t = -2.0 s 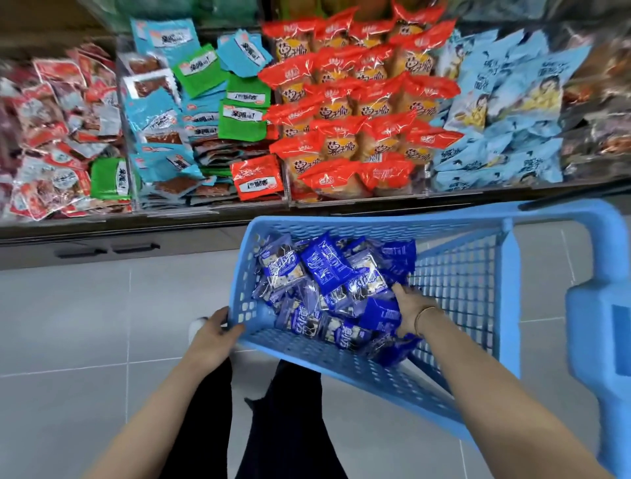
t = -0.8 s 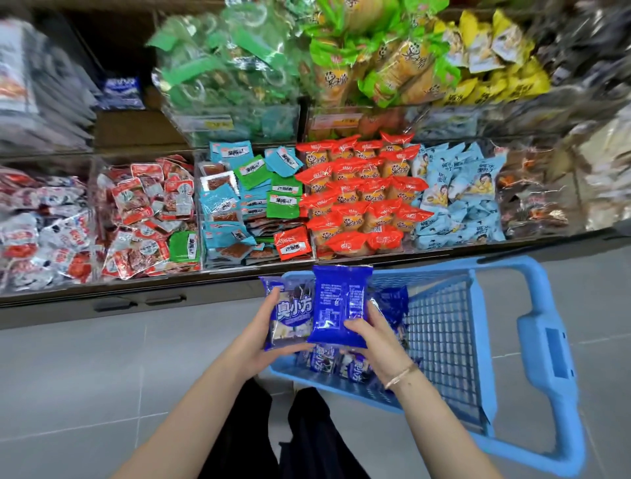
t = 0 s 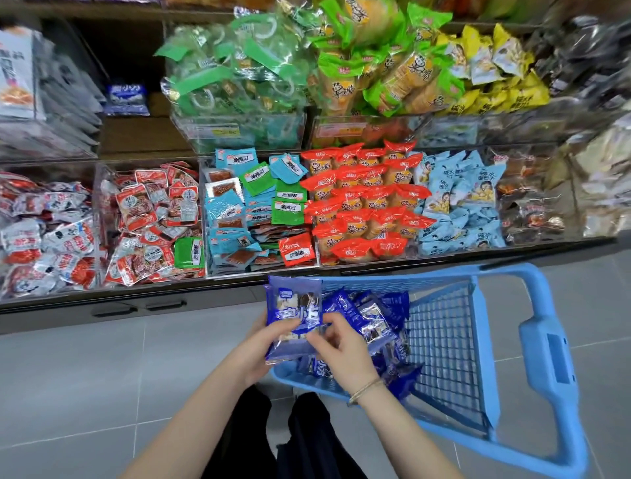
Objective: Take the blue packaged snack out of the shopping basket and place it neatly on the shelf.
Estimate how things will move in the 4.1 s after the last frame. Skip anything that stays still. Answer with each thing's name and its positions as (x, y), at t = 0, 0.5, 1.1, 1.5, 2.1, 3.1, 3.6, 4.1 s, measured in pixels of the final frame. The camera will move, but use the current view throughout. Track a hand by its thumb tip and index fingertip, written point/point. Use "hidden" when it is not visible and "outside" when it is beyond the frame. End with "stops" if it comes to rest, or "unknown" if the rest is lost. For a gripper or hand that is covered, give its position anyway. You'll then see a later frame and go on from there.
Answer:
stack of blue snack packets: (294, 316) (252, 343) (270, 319) (289, 329) (264, 355) (150, 311) outside outside
blue snack packet: (374, 324) (374, 324) (374, 324) (374, 324) (364, 323) (295, 278) (171, 247) (126, 153)
blue snack packet: (342, 308) (342, 312) (308, 319) (323, 315) (266, 330) (140, 290) outside outside
left hand: (306, 327)/(304, 307) (255, 350)/(255, 338) (288, 324)/(283, 317) (315, 334)/(303, 321) (272, 353)/(268, 340) (148, 312)/(159, 296) outside outside
right hand: (307, 333)/(313, 325) (349, 323)/(364, 317) (303, 363)/(309, 350) (324, 334)/(329, 303) (372, 326)/(386, 317) (301, 292)/(307, 285) (185, 247)/(187, 246) (142, 143)/(143, 144)

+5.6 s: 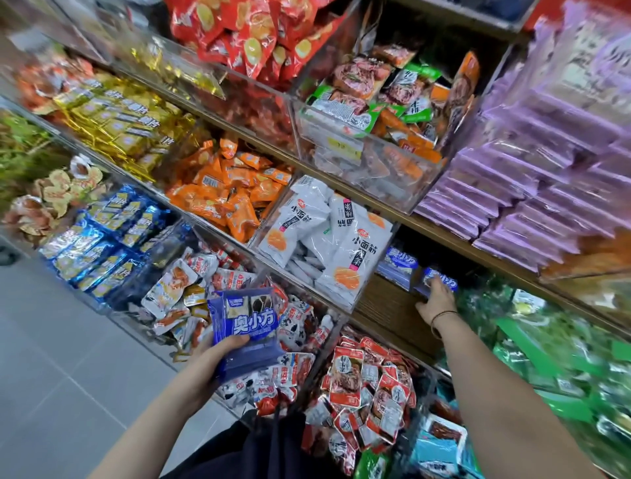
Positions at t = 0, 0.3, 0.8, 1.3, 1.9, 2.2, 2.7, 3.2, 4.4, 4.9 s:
stack of blue snack packets: (246, 341) (266, 339) (271, 350) (261, 349) (256, 349) (275, 358) (274, 351) (271, 350) (308, 346) (411, 328)
blue snack packet: (246, 319) (269, 318) (311, 340) (401, 319) (379, 303) stops
blue snack packet: hidden hidden hidden hidden hidden (276, 348) (362, 356) (419, 333) stops
left hand: (255, 347)/(250, 326) (275, 348)/(269, 328) (284, 346)/(280, 342) (267, 354)/(266, 344) (260, 354)/(261, 341) (281, 359)/(276, 343) (279, 349)/(277, 343) (271, 348)/(272, 344) (312, 344)/(307, 335) (326, 297)/(319, 265)
right hand: (419, 304)/(430, 282) (398, 298)/(402, 287) (318, 357)/(322, 351) (406, 336)/(413, 335) (394, 321)/(406, 319) (310, 354)/(311, 348) (372, 371)/(371, 365) (421, 354)/(425, 365) (330, 354)/(331, 342) (421, 344)/(418, 343)

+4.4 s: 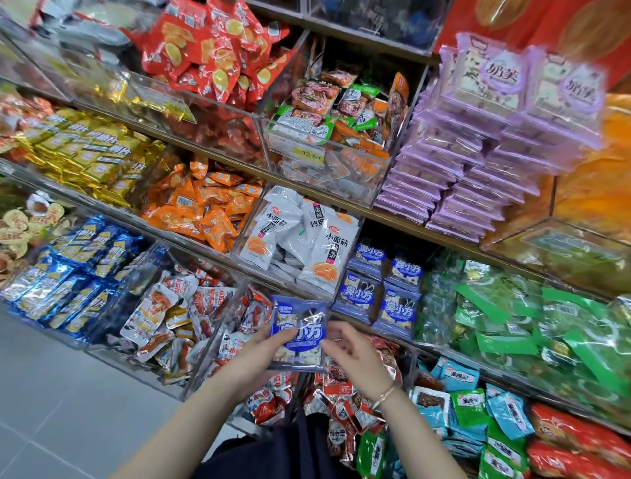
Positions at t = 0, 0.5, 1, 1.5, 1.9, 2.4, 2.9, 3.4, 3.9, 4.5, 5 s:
stack of blue snack packets: (299, 334) (387, 309) (375, 255) stops
left hand: (302, 329)/(296, 326) (309, 289)/(299, 263) (311, 288)/(303, 256) (311, 288)/(302, 257) (284, 321)/(279, 315) (252, 458)/(242, 470) outside outside outside outside outside
right hand: (320, 337)/(319, 327) (398, 321)/(395, 322) (379, 261)/(387, 257) (375, 259)/(388, 260) (374, 323)/(369, 320) outside outside outside outside outside outside

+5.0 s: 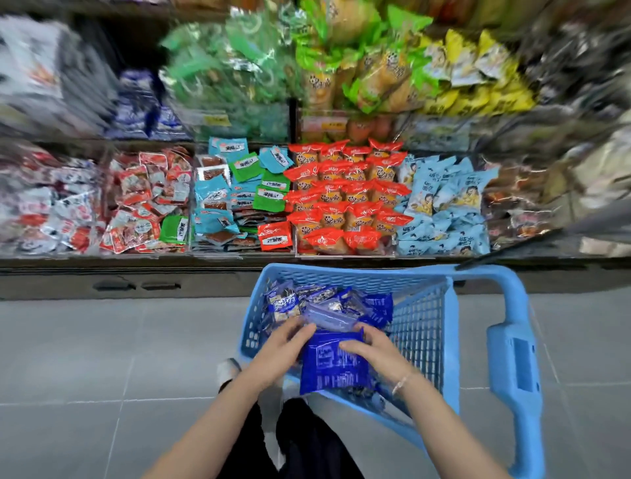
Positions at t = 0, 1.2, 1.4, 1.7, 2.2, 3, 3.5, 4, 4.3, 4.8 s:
stack of blue snack packets: (333, 356) (304, 309) (311, 316) (315, 335) (229, 327) (187, 323) (230, 320) (225, 338) (202, 358) (154, 359)
blue snack packet: hidden hidden hidden hidden hidden (325, 310) (325, 310) (329, 311) (328, 318) (307, 309)
blue snack packet: hidden hidden hidden hidden (279, 296) (279, 299) (239, 301) (224, 323) (200, 343) (144, 348)
left hand: (311, 329)/(314, 325) (299, 292)/(297, 285) (305, 302)/(299, 294) (321, 375)/(302, 296) (237, 347)/(228, 333) (191, 317)/(187, 326) (251, 312)/(250, 307) (232, 332)/(233, 331) (208, 350)/(211, 348) (158, 351)/(170, 348)
right hand: (333, 346)/(337, 334) (318, 312)/(313, 303) (319, 326)/(320, 314) (324, 350)/(307, 306) (301, 311)/(309, 300) (269, 299)/(297, 301) (241, 314)/(246, 309) (330, 322)/(347, 320) (326, 328)/(351, 316) (313, 321)/(330, 306)

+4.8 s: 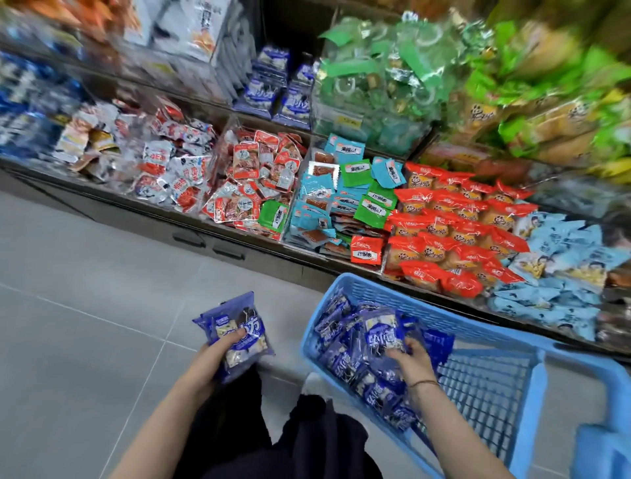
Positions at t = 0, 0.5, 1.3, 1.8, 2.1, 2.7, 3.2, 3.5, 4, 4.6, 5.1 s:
stack of blue snack packets: (237, 340) (143, 267) (161, 155) (170, 71) (187, 36) (177, 21) (183, 32) (180, 26) (181, 32) (190, 42) (189, 36)
blue snack packet: (382, 336) (292, 251) (276, 148) (272, 125) (274, 102) (307, 67) (311, 74) stops
blue snack packet: (237, 331) (140, 259) (159, 145) (170, 62) (188, 28) (178, 15) (185, 28) (182, 23) (188, 26) (270, 86) (258, 80)
left hand: (244, 335)/(251, 334) (151, 265)/(159, 266) (164, 146)/(178, 159) (162, 50)/(183, 73) (171, 3)/(198, 42) (171, 0)/(194, 23) (184, 28)/(187, 31) (173, 9)/(191, 32) (175, 3)/(200, 46) (196, 40)/(200, 47) (190, 26)/(201, 48)
right hand: (383, 350)/(401, 338) (297, 257)/(305, 259) (285, 150)/(282, 147) (268, 127)/(272, 130) (267, 106)/(275, 105) (297, 52)/(308, 63) (283, 89)/(303, 75) (281, 70)/(299, 64) (191, 30)/(204, 30) (272, 88)/(278, 95) (256, 79)/(275, 82)

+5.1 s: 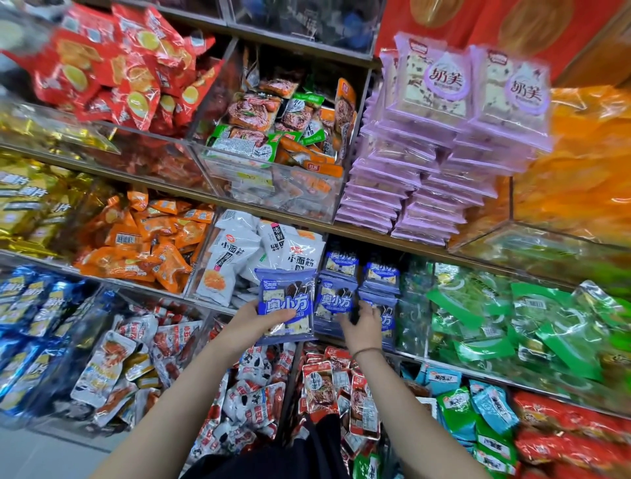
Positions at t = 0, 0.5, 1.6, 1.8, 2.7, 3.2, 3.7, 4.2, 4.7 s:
stack of blue snack packets: (286, 305) (293, 302) (288, 308) (290, 308) (300, 310) (359, 302) (346, 266) (344, 264) (341, 261)
blue snack packet: hidden (293, 300) (375, 316) (376, 310) (380, 315) stops
left hand: (297, 311)/(292, 304) (284, 289)/(279, 306) (286, 293)/(272, 318) (286, 294)/(264, 316) (297, 296)/(295, 316) (279, 284)/(267, 299) (273, 289)/(264, 299) (273, 289)/(264, 298) (275, 312)/(268, 310)
right hand: (339, 310)/(354, 303) (309, 311)/(312, 313) (362, 350)/(382, 331) (366, 345)/(366, 305) (312, 331)/(313, 332) (374, 314)/(368, 314) (351, 283)/(365, 272) (345, 274)/(360, 268) (369, 374)/(367, 375)

